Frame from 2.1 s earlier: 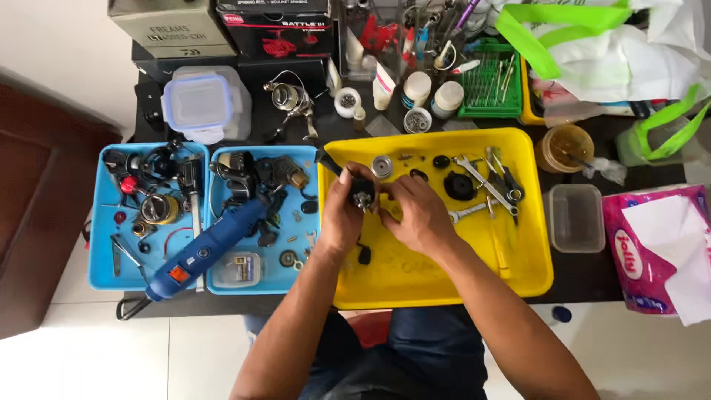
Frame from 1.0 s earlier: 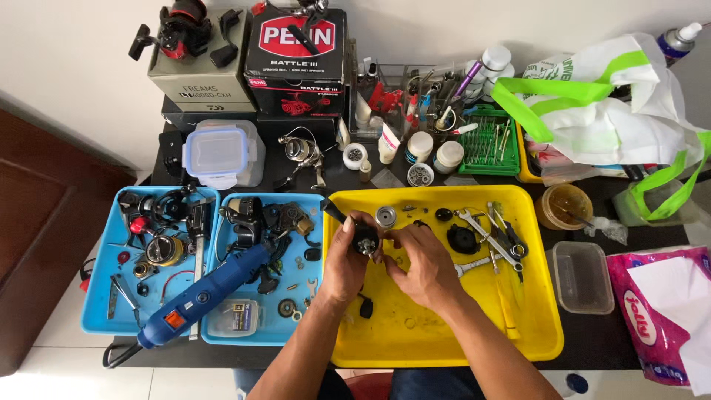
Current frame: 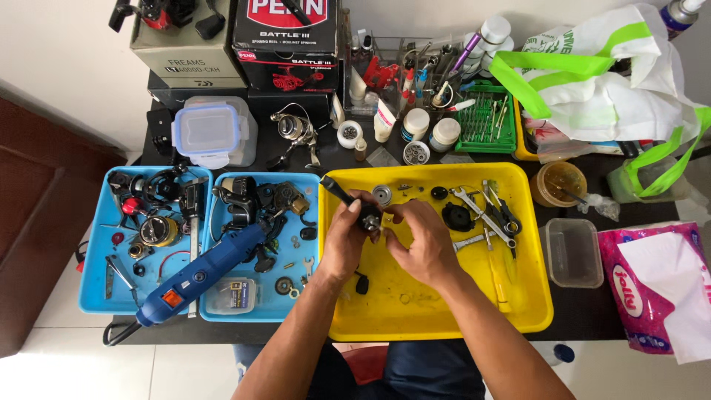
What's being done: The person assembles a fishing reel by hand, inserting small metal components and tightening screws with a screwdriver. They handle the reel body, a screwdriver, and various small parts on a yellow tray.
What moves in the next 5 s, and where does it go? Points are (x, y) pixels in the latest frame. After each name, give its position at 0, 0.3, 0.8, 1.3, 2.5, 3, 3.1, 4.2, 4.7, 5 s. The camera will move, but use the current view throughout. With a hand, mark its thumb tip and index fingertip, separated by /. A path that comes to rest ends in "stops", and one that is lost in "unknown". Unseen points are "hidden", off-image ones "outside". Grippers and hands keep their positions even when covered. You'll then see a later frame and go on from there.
black fishing reel body: (367, 216) (379, 213) (376, 219) (379, 232) (388, 227) stops
left hand: (356, 202)/(374, 202) (370, 204)/(384, 195) (370, 204)/(384, 202) (377, 211)/(392, 224) (381, 220)/(396, 215) (380, 217)/(395, 219) (380, 217)/(396, 220) (384, 231)/(402, 221) stops
right hand: (385, 228)/(386, 211) (390, 231)/(395, 207) (383, 241)/(398, 218) (377, 255)/(398, 222) (395, 239)/(402, 222) (389, 250)/(402, 225) stops

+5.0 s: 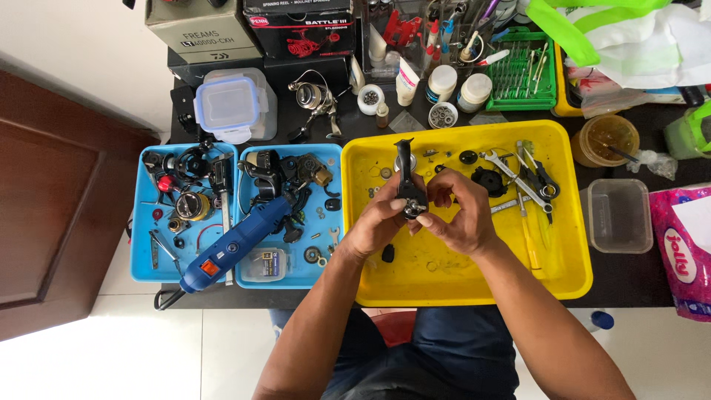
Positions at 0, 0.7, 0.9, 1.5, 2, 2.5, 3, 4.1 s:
black fishing reel body: (410, 196) (411, 196) (410, 197) (410, 196) (407, 189) (400, 185) (412, 187) (439, 176)
left hand: (403, 203)/(426, 188) (404, 204)/(426, 186) (406, 205)/(426, 185) (400, 199)/(424, 183) (393, 193)/(416, 171) (385, 190)/(407, 168) (391, 195)/(408, 143) (391, 183)/(384, 165)
right hand: (415, 217)/(429, 195) (414, 217)/(429, 195) (414, 221)/(430, 194) (415, 215)/(427, 188) (420, 209)/(429, 183) (430, 205)/(430, 182) (406, 208)/(421, 169) (438, 187)/(444, 167)

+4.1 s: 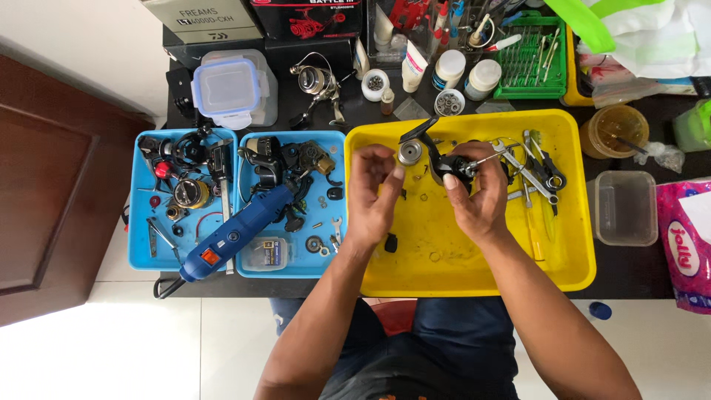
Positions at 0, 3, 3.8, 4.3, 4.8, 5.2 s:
black fishing reel body: (449, 166) (465, 175) (456, 170) (457, 168) (440, 178) (434, 181)
right hand: (448, 177)/(454, 156) (463, 182)/(464, 165) (455, 176)/(455, 159) (457, 179)/(455, 162) (440, 193)/(439, 168) (429, 196)/(435, 169)

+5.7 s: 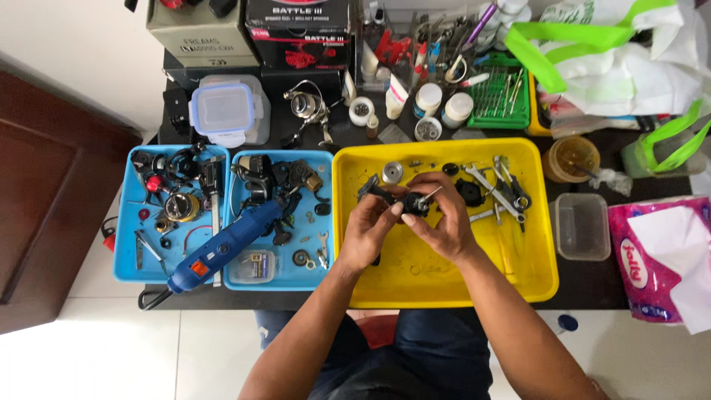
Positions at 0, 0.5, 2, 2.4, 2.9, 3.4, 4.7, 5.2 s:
black fishing reel body: (409, 202) (407, 203) (391, 206) (391, 206) (393, 208) (392, 207) (402, 205) (408, 201)
left hand: (401, 206)/(404, 189) (397, 203)/(402, 190) (381, 192)/(397, 175) (381, 190)/(397, 174) (384, 192)/(402, 175) (383, 191)/(398, 175) (390, 192)/(394, 186) (401, 203)/(403, 180)
right hand: (403, 217)/(407, 191) (400, 218)/(406, 193) (431, 210)/(439, 181) (434, 208)/(441, 182) (438, 211)/(444, 184) (436, 212)/(442, 184) (404, 227)/(411, 194) (408, 222)/(418, 189)

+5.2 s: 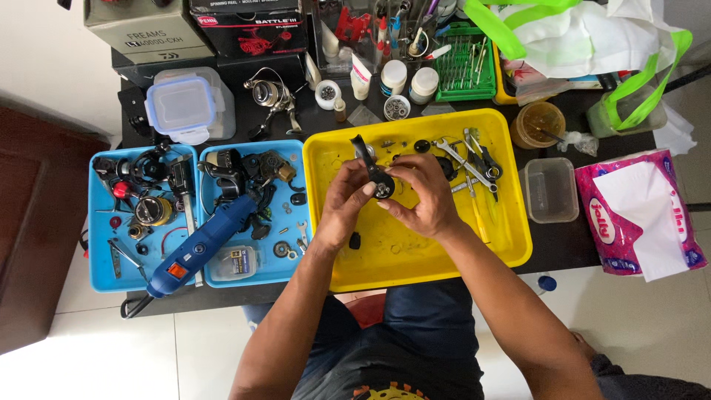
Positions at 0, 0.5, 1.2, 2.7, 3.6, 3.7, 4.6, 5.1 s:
black fishing reel body: (379, 181) (380, 178) (384, 177) (345, 176) (349, 183) (350, 183) (356, 197) (350, 196)
yellow-handled screwdriver: hidden hidden hidden (475, 198) (409, 204) (410, 205) (419, 212) (410, 216)
left hand: (372, 184)/(372, 161) (378, 192)/(369, 154) (380, 193)/(370, 163) (332, 183)/(348, 152) (344, 190)/(343, 154) (346, 191)/(345, 154) (374, 200)/(356, 177) (355, 180)/(361, 177)
right hand: (380, 202)/(387, 169) (385, 202)/(392, 164) (395, 196)/(393, 166) (470, 206)/(481, 202) (415, 211)/(404, 198) (415, 211)/(406, 197) (433, 217)/(431, 209) (415, 221)/(416, 217)

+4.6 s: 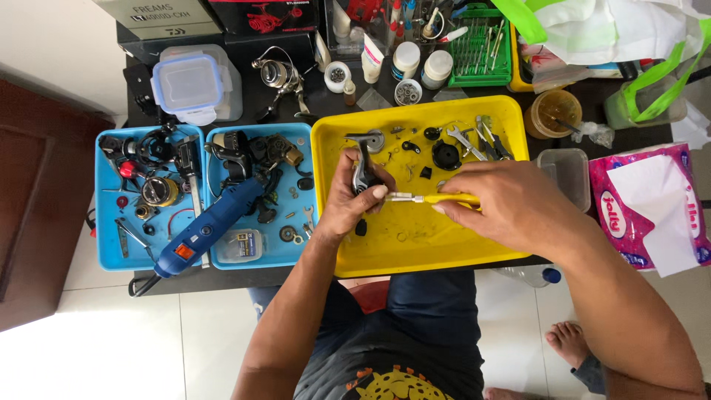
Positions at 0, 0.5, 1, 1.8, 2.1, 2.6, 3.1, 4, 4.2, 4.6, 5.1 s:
black fishing reel body: (366, 182) (360, 181) (358, 177) (356, 177) (359, 175) (355, 175) (358, 174) (359, 175) (357, 173) (358, 177) (356, 171)
yellow-handled screwdriver: (431, 199) (421, 203) (416, 200) (411, 198) (416, 202) (409, 199) (411, 205) (411, 199) (413, 202) (413, 202) (421, 197)
left hand: (384, 186)/(366, 162) (365, 165)/(371, 163) (366, 155)/(369, 167) (363, 151)/(367, 169) (361, 150)/(366, 166) (357, 150)/(363, 166) (362, 152)/(365, 167) (360, 151)/(365, 167) (360, 151)/(365, 168) (359, 152)/(363, 170) (380, 180)/(372, 157)
right hand: (445, 204)/(443, 196) (426, 208)/(426, 204) (421, 201)/(432, 207) (415, 206)/(427, 196) (418, 203)/(421, 218) (423, 200)/(426, 197) (414, 206)/(422, 227) (420, 210)/(425, 207) (414, 212)/(421, 207) (419, 206)/(426, 207) (426, 194)/(436, 222)

